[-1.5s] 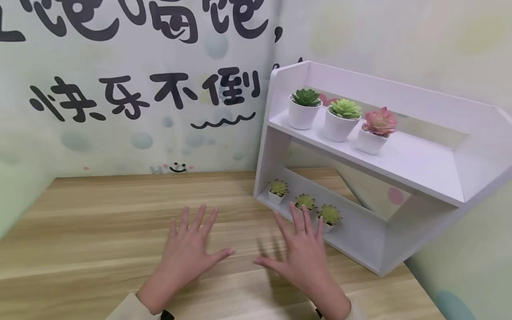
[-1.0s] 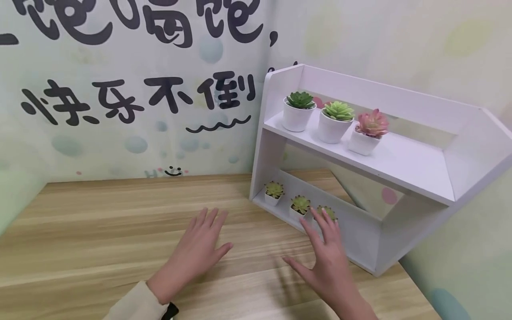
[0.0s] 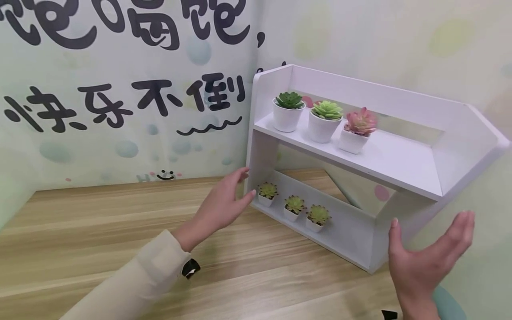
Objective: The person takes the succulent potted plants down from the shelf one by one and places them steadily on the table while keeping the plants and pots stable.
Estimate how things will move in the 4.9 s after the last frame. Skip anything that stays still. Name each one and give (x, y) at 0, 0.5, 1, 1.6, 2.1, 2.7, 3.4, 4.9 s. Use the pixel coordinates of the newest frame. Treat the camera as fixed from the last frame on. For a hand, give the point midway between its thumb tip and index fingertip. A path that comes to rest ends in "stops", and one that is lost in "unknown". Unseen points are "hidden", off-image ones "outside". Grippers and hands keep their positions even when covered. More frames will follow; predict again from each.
dark green succulent in round white pot: (288, 112) (288, 112) (288, 112) (288, 111) (288, 111) (288, 110) (282, 117) (233, 163)
left hand: (251, 179) (262, 151) (276, 123) (283, 111) (288, 108) (290, 112) (286, 120) (237, 162)
right hand: (424, 216) (431, 200) (416, 199) (418, 200) (418, 200) (418, 202) stops

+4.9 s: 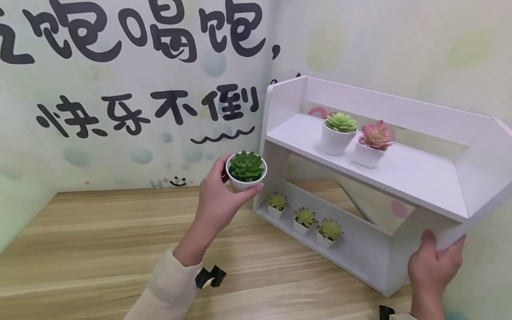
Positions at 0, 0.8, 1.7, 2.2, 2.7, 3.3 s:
dark green succulent in round white pot: (246, 172) (233, 187) (223, 191) (213, 190) stops
left hand: (249, 171) (236, 187) (225, 191) (215, 188) stops

